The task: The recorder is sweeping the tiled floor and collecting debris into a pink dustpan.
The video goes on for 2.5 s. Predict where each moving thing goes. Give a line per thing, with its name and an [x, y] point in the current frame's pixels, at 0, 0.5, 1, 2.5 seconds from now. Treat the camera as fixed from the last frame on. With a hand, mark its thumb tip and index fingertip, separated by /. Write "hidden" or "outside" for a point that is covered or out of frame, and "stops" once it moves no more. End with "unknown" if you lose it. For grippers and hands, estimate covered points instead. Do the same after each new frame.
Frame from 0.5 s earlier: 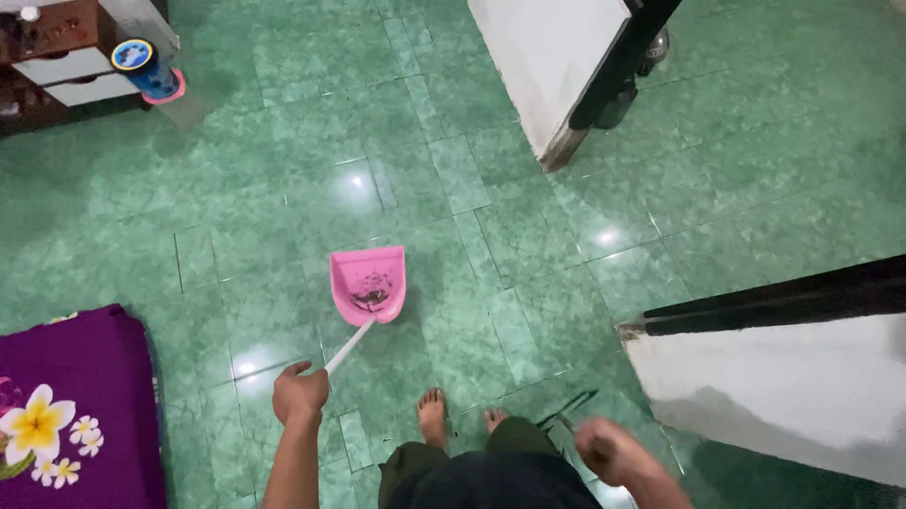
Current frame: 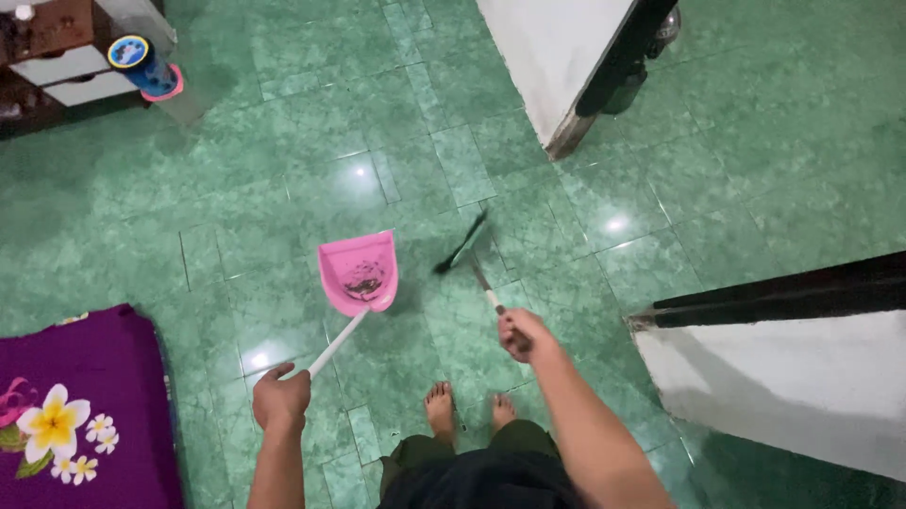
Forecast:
pink dustpan with white handle: [358, 276] [367, 258] [423, 241] [413, 229]
broom with dark bristles: [467, 249] [640, 315] [521, 203] [382, 110]
left hand: [305, 376]/[291, 368] [325, 353]/[309, 349] [384, 338]/[363, 335] [404, 308]/[384, 310]
right hand: [502, 316]/[509, 320] [633, 351]/[641, 358] [550, 258]/[556, 258] [473, 151]/[482, 152]

